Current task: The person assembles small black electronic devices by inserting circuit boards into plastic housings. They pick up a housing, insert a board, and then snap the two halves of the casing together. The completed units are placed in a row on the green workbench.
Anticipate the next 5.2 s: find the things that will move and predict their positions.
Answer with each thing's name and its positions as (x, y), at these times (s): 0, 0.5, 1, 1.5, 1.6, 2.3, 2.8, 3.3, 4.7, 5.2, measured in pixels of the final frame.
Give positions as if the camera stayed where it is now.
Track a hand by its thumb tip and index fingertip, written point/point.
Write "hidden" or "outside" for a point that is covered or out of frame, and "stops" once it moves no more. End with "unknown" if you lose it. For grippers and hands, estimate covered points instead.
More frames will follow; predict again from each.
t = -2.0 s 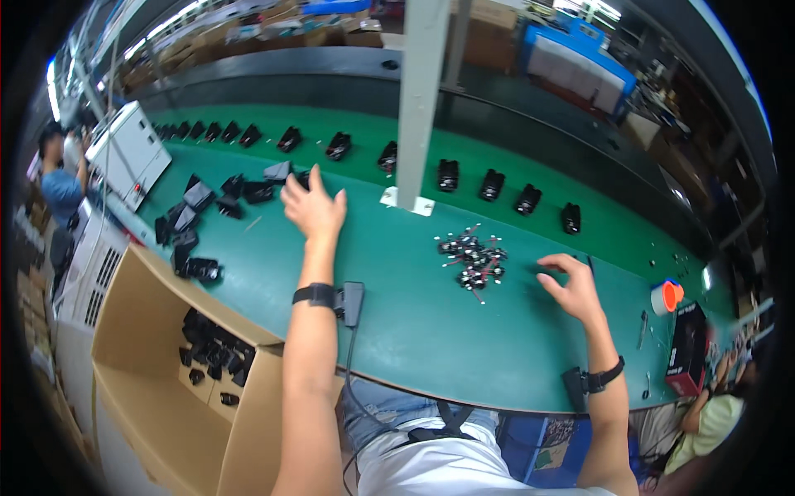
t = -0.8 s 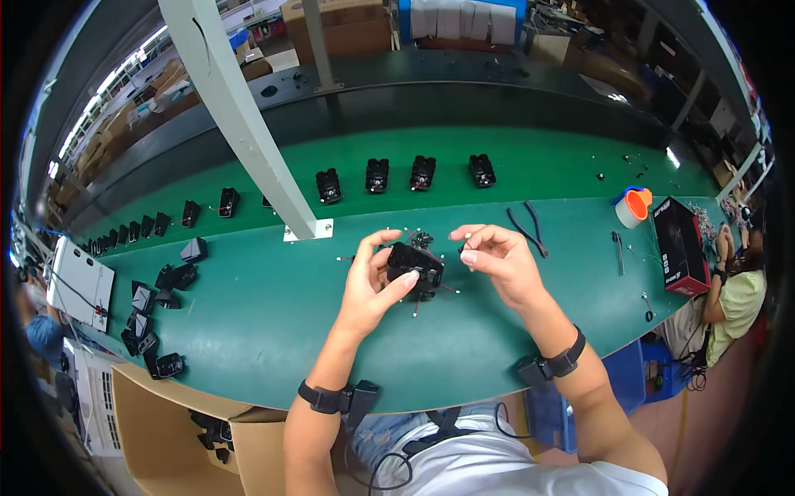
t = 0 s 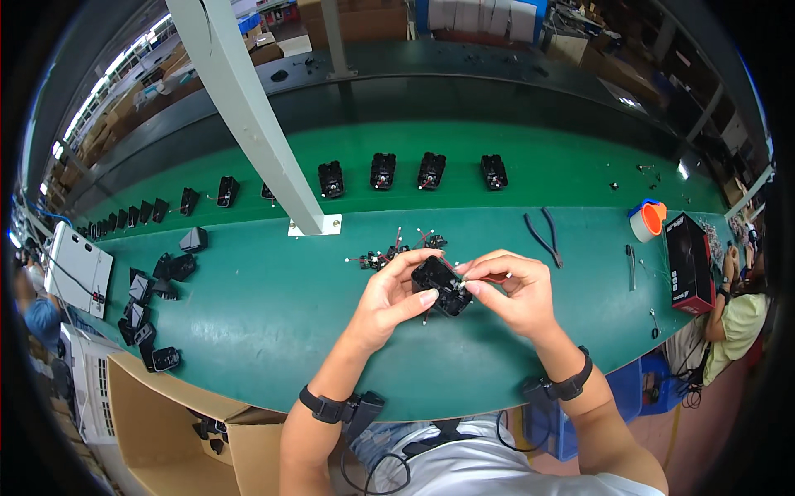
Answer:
black plastic housing: (441, 285) (445, 291) (444, 287) (446, 288) (442, 280) (426, 296) (439, 309) (465, 205) (487, 181) (487, 181)
black plastic housing: (194, 239) (194, 239) (194, 239) (194, 239) (194, 239) (194, 239) (194, 239) (194, 239) (296, 274) (419, 259)
small wired circuit board: (458, 284) (453, 302) (454, 307) hidden hidden hidden hidden hidden hidden hidden
small wired circuit board: hidden hidden hidden hidden hidden hidden hidden hidden (433, 246) (474, 256)
left hand: (434, 295)/(437, 252) (441, 299)/(448, 260) (442, 293)/(447, 257) (451, 294)/(455, 262) (446, 284)/(448, 253) (450, 274)/(445, 252) (440, 265)/(442, 267) (298, 216)/(294, 213) (297, 296)/(295, 277) (434, 277)/(416, 262)
right hand: (472, 285)/(468, 276) (463, 305)/(462, 298) (467, 305)/(464, 302) (465, 312)/(461, 301) (466, 313)/(460, 293) (457, 326)/(454, 303) (479, 300)/(456, 301) (492, 222)/(496, 208) (436, 258)/(422, 237) (480, 244)/(465, 245)

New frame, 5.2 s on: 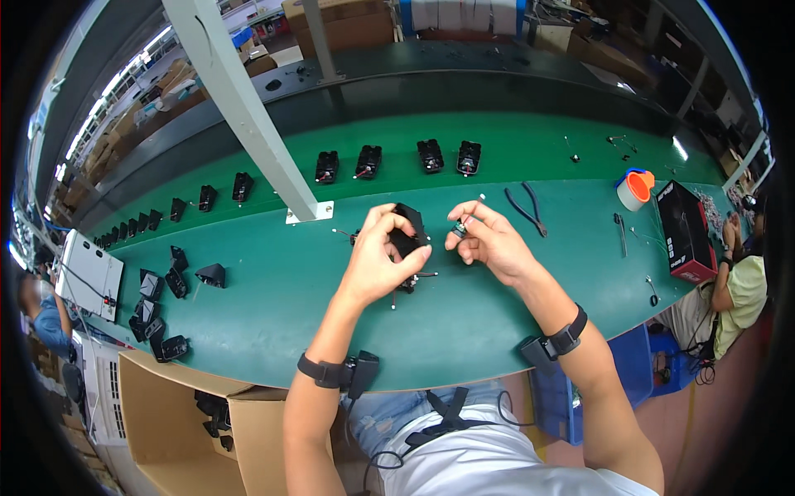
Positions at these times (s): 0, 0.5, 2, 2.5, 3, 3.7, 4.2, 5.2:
black plastic housing: (407, 232) (414, 245) (436, 253) (440, 244) (446, 258) (431, 258) (432, 257) (484, 158)
small wired circuit board: (460, 228) (461, 242) (453, 275) (454, 270) hidden hidden hidden hidden
left hand: (423, 250)/(406, 237) (425, 270)/(407, 221) (457, 295)/(449, 251) (459, 285)/(432, 223) (461, 297)/(450, 231) (464, 288)/(428, 228) (466, 291)/(431, 230) (227, 267)/(198, 262)
right hand: (465, 216)/(451, 219) (463, 239)/(456, 232) (458, 274)/(459, 265) (463, 268)/(463, 260) (464, 281)/(458, 266) (457, 278)/(453, 282) (460, 276)/(449, 283) (478, 179)/(481, 169)

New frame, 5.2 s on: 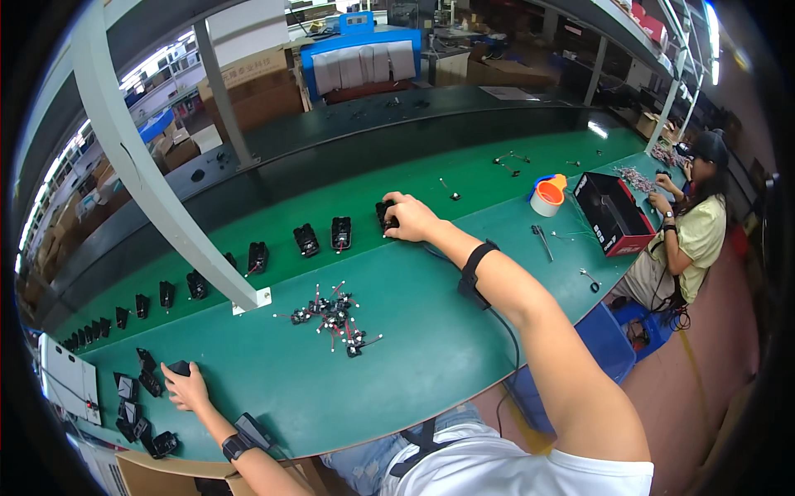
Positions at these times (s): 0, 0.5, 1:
black plastic housing: (179, 370) (192, 343) (321, 319)
small wired circuit board: (455, 196) (458, 197) (439, 193)
left hand: (186, 364)/(160, 363) (198, 330)/(179, 320) (347, 328)/(315, 297)
right hand: (389, 235)/(390, 224) (454, 200)/(461, 194) (431, 196)/(440, 189)

